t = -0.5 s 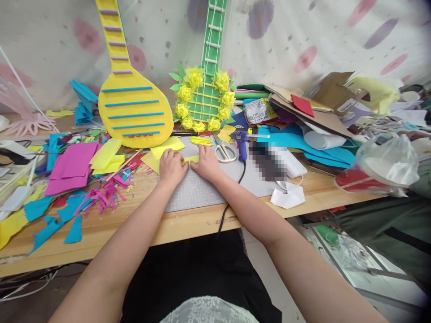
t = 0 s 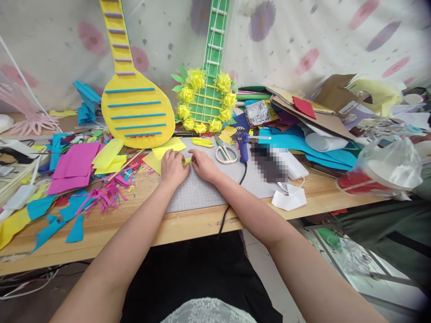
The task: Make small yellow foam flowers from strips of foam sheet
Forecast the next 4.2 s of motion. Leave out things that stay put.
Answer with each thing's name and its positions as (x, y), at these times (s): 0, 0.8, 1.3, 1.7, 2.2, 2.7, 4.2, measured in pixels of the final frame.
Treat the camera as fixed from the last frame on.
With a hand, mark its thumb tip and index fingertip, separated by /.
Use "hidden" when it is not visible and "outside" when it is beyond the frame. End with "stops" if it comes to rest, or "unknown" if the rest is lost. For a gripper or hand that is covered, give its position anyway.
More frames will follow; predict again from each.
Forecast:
left hand: (187, 164)/(185, 162) (185, 164)/(185, 155) (186, 165)/(186, 153) (182, 160)/(177, 149) (186, 158)/(177, 151) (178, 160)/(177, 153) (186, 169)/(189, 161)
right hand: (197, 161)/(188, 152) (197, 162)/(189, 153) (197, 160)/(188, 152) (196, 159)/(187, 151) (195, 159)/(187, 154) (197, 161)/(189, 162) (195, 166)/(196, 167)

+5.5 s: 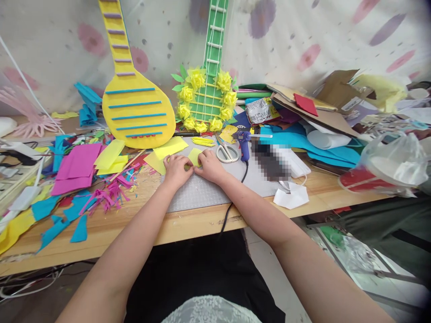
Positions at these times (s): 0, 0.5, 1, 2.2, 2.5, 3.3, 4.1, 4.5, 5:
left hand: (193, 167)/(192, 168) (194, 167)/(192, 168) (178, 170)/(188, 163) (183, 159)/(180, 160) (184, 159)/(183, 161) (183, 167)/(190, 161) (188, 165)/(187, 157) stops
right hand: (197, 167)/(198, 164) (199, 165)/(198, 160) (199, 165)/(197, 160) (197, 160)/(196, 149) (198, 158)/(196, 147) (196, 159)/(195, 147) (198, 163)/(190, 154) stops

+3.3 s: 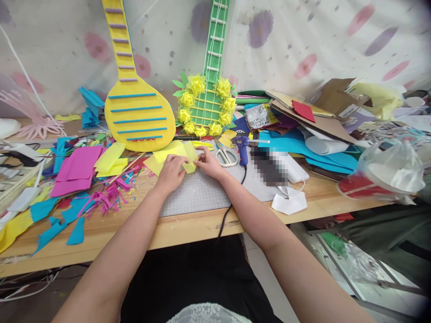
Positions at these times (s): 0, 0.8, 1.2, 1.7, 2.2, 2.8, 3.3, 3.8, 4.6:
left hand: (182, 171)/(189, 164) (187, 168)/(186, 160) (186, 169)/(184, 159) (186, 168)/(184, 158) (185, 168)/(188, 160) (187, 169)/(189, 159) (185, 170)/(189, 160) (190, 169)/(189, 161) (175, 169)/(180, 160)
right hand: (194, 162)/(194, 150) (196, 166)/(188, 158) (193, 169)/(189, 159) (195, 168)/(188, 161) (195, 167)/(188, 162) (194, 170)/(188, 160) (193, 169)/(188, 162) (196, 168)/(188, 160) (200, 168)/(191, 156)

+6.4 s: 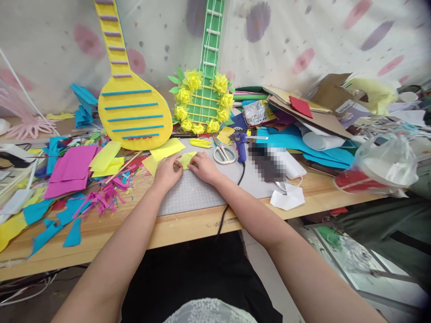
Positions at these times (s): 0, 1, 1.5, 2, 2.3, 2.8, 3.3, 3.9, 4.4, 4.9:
left hand: (180, 168)/(182, 156) (182, 166)/(183, 157) (185, 166)/(184, 166) (187, 166)/(185, 166) (184, 168)/(185, 166) (181, 166)/(185, 166) (189, 168)/(192, 163) (189, 167)/(189, 160) (190, 167)/(190, 167) (192, 169)/(190, 167)
right hand: (189, 166)/(190, 166) (189, 165)/(191, 165) (189, 164)/(189, 161) (194, 163)/(192, 157) (191, 166)/(192, 159) (194, 164)/(190, 163) (197, 165)/(192, 162) (197, 166)/(192, 161) (198, 165)/(192, 166) (196, 168)/(192, 166)

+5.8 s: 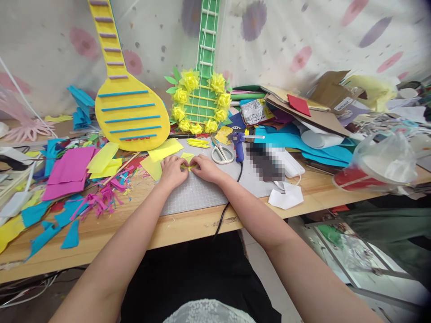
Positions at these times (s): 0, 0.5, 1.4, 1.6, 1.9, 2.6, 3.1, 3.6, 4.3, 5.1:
left hand: (186, 169)/(188, 167) (174, 169)/(184, 158) (181, 170)/(186, 157) (182, 167)/(186, 159) (181, 169)/(186, 157) (183, 162)/(181, 153) (181, 164)/(179, 153) stops
right hand: (193, 169)/(190, 166) (196, 166)/(191, 164) (202, 162)/(194, 158) (203, 163)/(194, 158) (200, 165)/(193, 159) (196, 162)/(192, 153) (197, 162)/(193, 156) stops

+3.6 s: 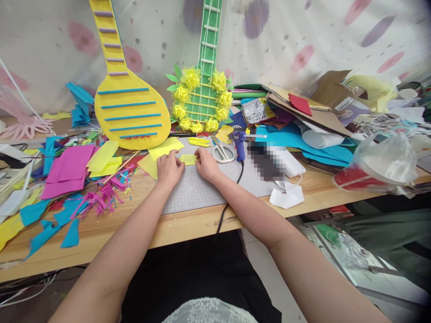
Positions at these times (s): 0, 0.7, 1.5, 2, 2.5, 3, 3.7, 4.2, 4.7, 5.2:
small folded yellow foam piece: (188, 159) (188, 159) (188, 158) (188, 158) (188, 157) (190, 158) (189, 160) (191, 168) (192, 170) (191, 159)
left hand: (182, 163)/(180, 153) (182, 162)/(180, 155) (182, 163)/(179, 154) (182, 163)/(182, 157) (187, 163)/(186, 163) (179, 165)/(186, 163) (187, 151)/(189, 148) (191, 161)/(195, 157) (193, 169)/(195, 159) (189, 157)/(191, 155)
right hand: (200, 162)/(194, 156) (197, 161)/(195, 155) (198, 159)/(197, 155) (198, 159)/(197, 157) (191, 161)/(196, 158) (202, 160)/(199, 157) (204, 155)/(204, 151) (204, 154)/(205, 150) (204, 155)/(204, 151) (204, 151)/(206, 147)

